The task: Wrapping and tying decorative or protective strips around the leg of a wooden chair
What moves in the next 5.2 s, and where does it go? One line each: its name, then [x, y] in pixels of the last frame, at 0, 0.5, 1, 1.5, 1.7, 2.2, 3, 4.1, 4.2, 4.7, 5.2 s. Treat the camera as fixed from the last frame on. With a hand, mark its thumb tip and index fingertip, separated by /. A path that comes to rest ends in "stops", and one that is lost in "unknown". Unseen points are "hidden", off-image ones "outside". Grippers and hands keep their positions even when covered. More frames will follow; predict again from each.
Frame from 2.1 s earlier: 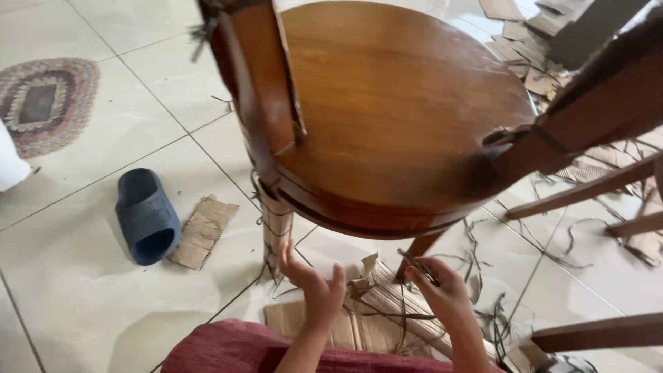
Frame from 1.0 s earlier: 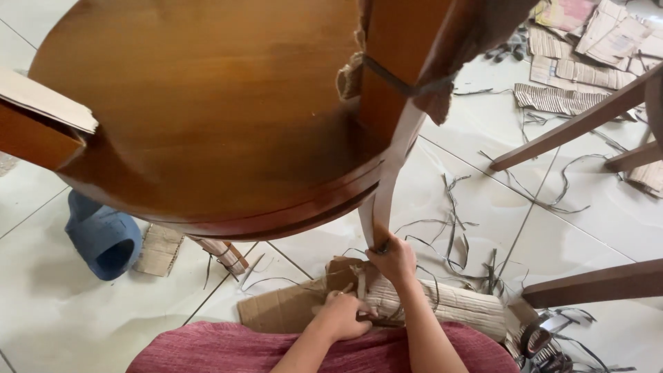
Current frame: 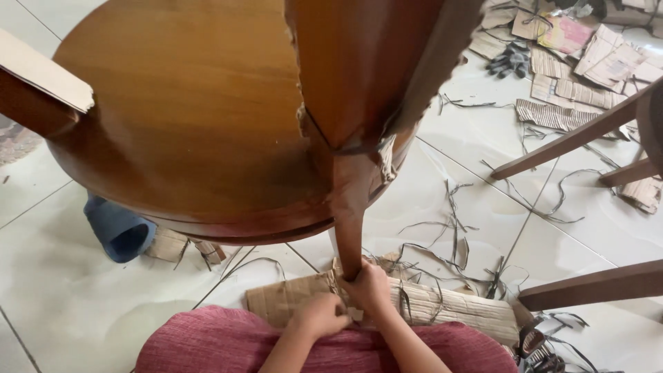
round-seated wooden chair: [228, 124] [240, 112] [248, 108] [232, 114] [235, 113] [271, 103] [277, 112] [269, 129] stops
long curled cardboard piece: [440, 310] [417, 326] [417, 326] [417, 326] [417, 326] [417, 326] [443, 314] [310, 275] [314, 272] [309, 263] [305, 267]
black plastic tie strip: hidden hidden hidden [359, 226] [350, 217] [365, 231] [378, 284] [337, 291] [338, 286] [361, 313] [366, 311]
left hand: [348, 320]/[345, 323] [318, 269]/[308, 252] [307, 267]/[298, 250] [315, 269]/[301, 252] [315, 269]/[303, 252] [319, 270]/[302, 249] [329, 270]/[306, 248] [310, 281]/[310, 274] [309, 275]/[313, 270] [317, 272]/[285, 250] [361, 331]/[359, 331]
right hand: [338, 278]/[352, 272] [324, 276]/[329, 280] [314, 274]/[319, 279] [393, 159]/[372, 164] [385, 146]/[384, 149] [411, 161]/[408, 171] [382, 307]/[373, 272] [343, 266]/[352, 270] [348, 266]/[356, 264] [358, 270]/[375, 248] [405, 271]/[387, 276]

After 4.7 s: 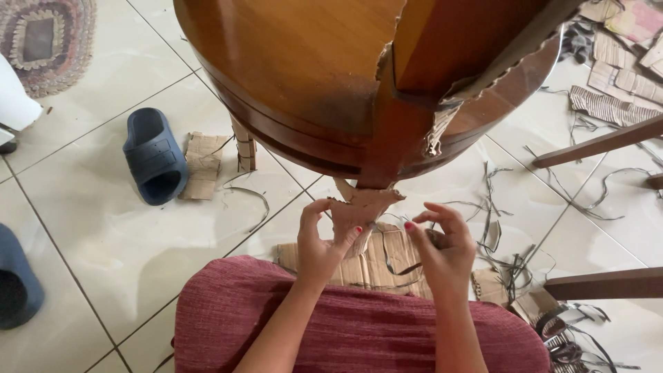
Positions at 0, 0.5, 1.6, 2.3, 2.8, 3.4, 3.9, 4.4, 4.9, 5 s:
long curled cardboard piece: [359, 216] [358, 218] [361, 214] [355, 213] [351, 213] [347, 217] [348, 217] [362, 196] [370, 185] [370, 185]
black plastic tie strip: [406, 269] [410, 269] [421, 191] [391, 190] [388, 187] [333, 181] [354, 237] [406, 223] [409, 204] [401, 198]
left hand: [361, 227]/[332, 203] [397, 288]/[395, 289] [361, 218]/[343, 206] [352, 187]/[348, 187] [360, 176]/[372, 165] [356, 185]/[342, 180] [371, 196]/[372, 196] [387, 200]/[385, 194] [388, 209]/[394, 191] [389, 208]/[392, 195]
right hand: [408, 228]/[428, 209] [464, 232]/[443, 235] [427, 212]/[424, 216] [375, 198]/[389, 176] [375, 197]/[387, 174] [370, 189]/[399, 183] [379, 190]/[397, 185] [394, 227]/[411, 216] [381, 225]/[417, 192] [398, 223]/[420, 192]

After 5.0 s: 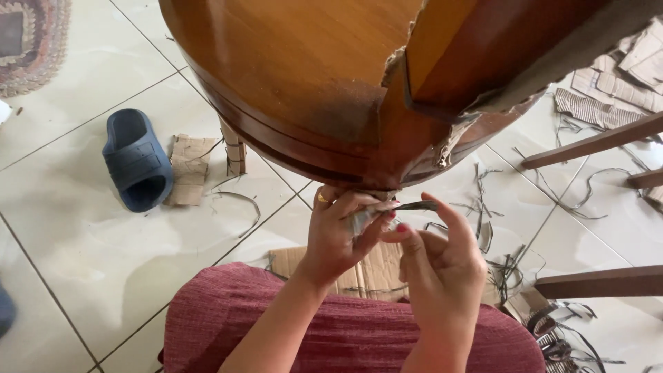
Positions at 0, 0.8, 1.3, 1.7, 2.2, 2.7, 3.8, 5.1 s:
long curled cardboard piece: [378, 198] [361, 227] stops
black plastic tie strip: [404, 207] [367, 237] [369, 246] [377, 217] [367, 222] [400, 205] [378, 218] [380, 201]
left hand: [392, 217]/[394, 204] [383, 219]/[390, 225] [379, 230]/[389, 233] [379, 221]/[374, 221] [378, 219]/[379, 227] [387, 206]/[392, 204] [370, 233]/[362, 208] [362, 202]/[342, 219]
right hand: [403, 233]/[425, 201] [386, 209]/[391, 205] [399, 224]/[392, 211] [407, 208]/[386, 222] [405, 187]/[394, 200] [421, 207]/[417, 208] [394, 221]/[388, 210] [404, 197]/[407, 195]

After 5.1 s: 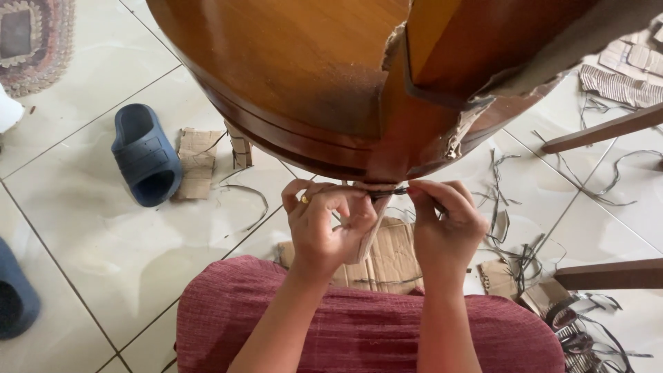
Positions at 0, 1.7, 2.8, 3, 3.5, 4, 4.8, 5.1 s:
black plastic tie strip: [386, 193] [401, 193] stops
black plastic tie strip: hidden [415, 227] [376, 265] [391, 250] [415, 188] [410, 189] [343, 227] [346, 213]
left hand: [367, 195]/[346, 213] [488, 328]/[487, 301] [369, 257]/[377, 256] [352, 237]/[354, 231] [354, 203]/[357, 198] [367, 184]/[373, 193] [355, 206]/[356, 208] [340, 205]/[345, 209]
right hand: [412, 189]/[415, 186] [415, 271]/[414, 251] [399, 283]/[394, 283] [439, 274]/[437, 280] [459, 208]/[457, 212] [416, 187]/[410, 176] [394, 227]/[386, 223] [365, 210]/[354, 208]

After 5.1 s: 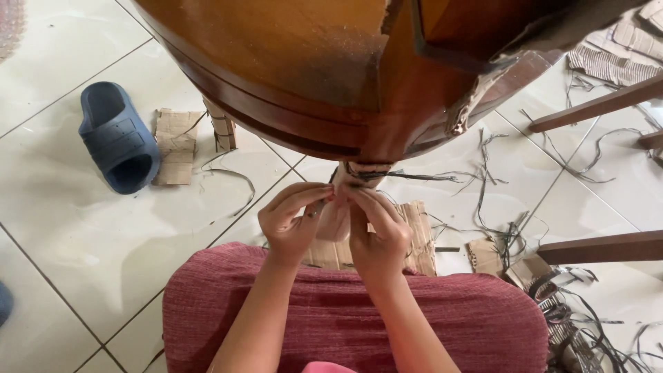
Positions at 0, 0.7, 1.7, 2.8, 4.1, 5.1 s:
black plastic tie strip: [334, 197] [368, 202] [347, 192] [354, 180] [357, 197] [353, 191]
left hand: [326, 188]/[332, 193] [354, 209]/[360, 191] [337, 187]/[332, 172] [312, 167]/[318, 173] [348, 197]/[354, 190] [322, 205]/[333, 176]
right hand: [353, 194]/[342, 191] [338, 220]/[330, 215] [366, 198]/[358, 201] [383, 211]/[384, 228] [376, 196]/[376, 203] [369, 195]/[354, 201]

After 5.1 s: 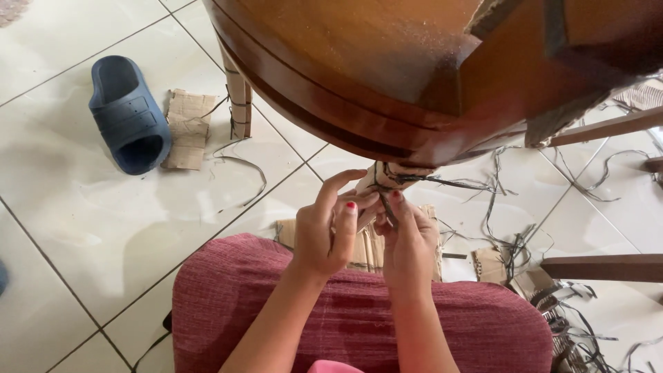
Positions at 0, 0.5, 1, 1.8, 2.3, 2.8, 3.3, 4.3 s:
black plastic tie strip: [377, 192] [379, 191] [380, 188] [344, 180] hidden hidden hidden hidden
left hand: [356, 205]/[366, 176] [372, 199]/[339, 155] [363, 173]/[334, 160] [387, 272]/[370, 229] outside outside outside outside
right hand: [396, 197]/[379, 202] [383, 201]/[380, 197] [390, 207]/[390, 205] [462, 346]/[460, 335] outside outside outside outside

